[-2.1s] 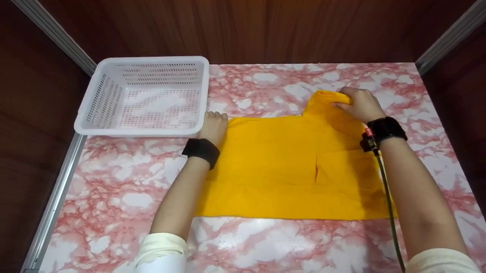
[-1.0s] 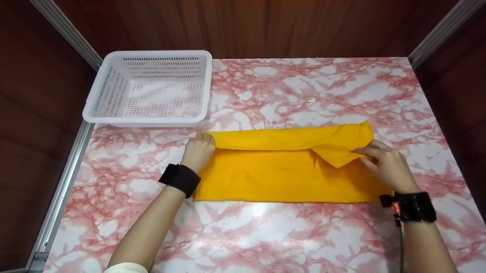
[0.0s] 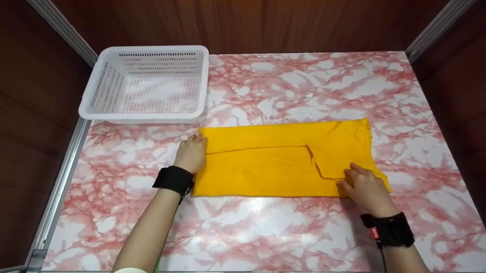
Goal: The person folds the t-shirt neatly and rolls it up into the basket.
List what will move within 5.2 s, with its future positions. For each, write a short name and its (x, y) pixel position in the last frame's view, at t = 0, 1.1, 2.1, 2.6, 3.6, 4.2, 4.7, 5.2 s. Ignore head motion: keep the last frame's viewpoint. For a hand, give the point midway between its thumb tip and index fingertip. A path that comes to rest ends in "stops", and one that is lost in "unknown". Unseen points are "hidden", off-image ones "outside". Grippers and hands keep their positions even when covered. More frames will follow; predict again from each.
yellow t-shirt: (287, 160) (288, 159) (286, 147) (284, 142) (278, 131) stops
left hand: (209, 140) (254, 155) (255, 148) (256, 147) (257, 141) unknown
right hand: (346, 175) (312, 169) (313, 152) (313, 144) (309, 127) unknown

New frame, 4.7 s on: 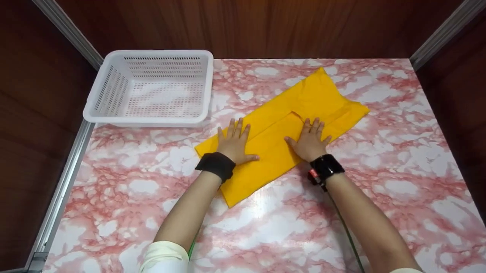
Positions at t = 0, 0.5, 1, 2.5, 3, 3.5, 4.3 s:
yellow t-shirt: (279, 135) (279, 136) (279, 135) (273, 129) (271, 128) stops
right hand: (299, 126) (283, 135) (280, 134) (276, 127) (276, 126) unknown

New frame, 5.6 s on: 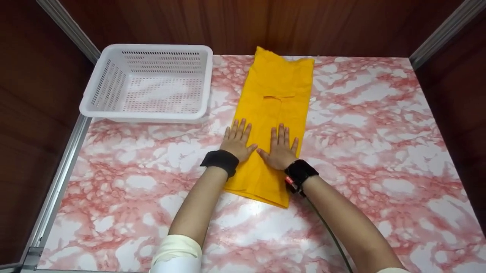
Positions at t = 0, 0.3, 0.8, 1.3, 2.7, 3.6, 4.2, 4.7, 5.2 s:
yellow t-shirt: (270, 125) (270, 125) (270, 124) (269, 123) (271, 125) (271, 125) (271, 124) (271, 118) (271, 112)

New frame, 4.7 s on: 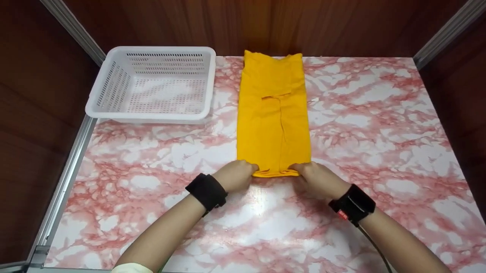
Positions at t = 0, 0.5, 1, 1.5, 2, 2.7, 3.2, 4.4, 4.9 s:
yellow t-shirt: (273, 118) (273, 112) (274, 107) (273, 105) (273, 106) (273, 106) (273, 106) (273, 103) (273, 108)
left hand: (256, 173) (257, 142) (254, 126) (251, 121) (246, 117) (262, 148) (260, 147) (256, 138) (256, 144)
right hand: (295, 172) (299, 145) (296, 128) (294, 122) (294, 121) (286, 147) (288, 145) (291, 138) (295, 143)

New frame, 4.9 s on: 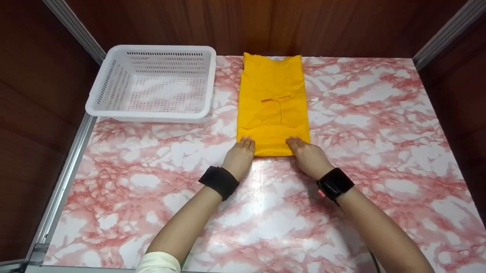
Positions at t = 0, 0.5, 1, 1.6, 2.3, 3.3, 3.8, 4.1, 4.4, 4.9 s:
yellow t-shirt: (273, 107) (272, 115) (273, 127) (273, 130) (273, 125) (272, 122) stops
left hand: (255, 143) (255, 153) (254, 168) (251, 176) (251, 143) (250, 125) (253, 123) (266, 140) stops
right hand: (294, 142) (295, 152) (296, 167) (301, 170) (301, 143) (303, 128) (299, 123) (285, 137) unknown

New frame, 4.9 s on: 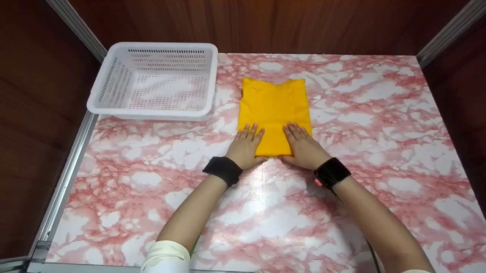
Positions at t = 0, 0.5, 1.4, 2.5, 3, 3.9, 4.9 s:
yellow t-shirt: (274, 118) (274, 117) (276, 130) (276, 152) (276, 149) (275, 146) (274, 145)
left hand: (269, 142) (265, 139) (263, 152) (261, 159) (255, 140) (250, 134) (269, 154)
right hand: (285, 140) (291, 137) (295, 150) (300, 162) (303, 142) (298, 136) (287, 152)

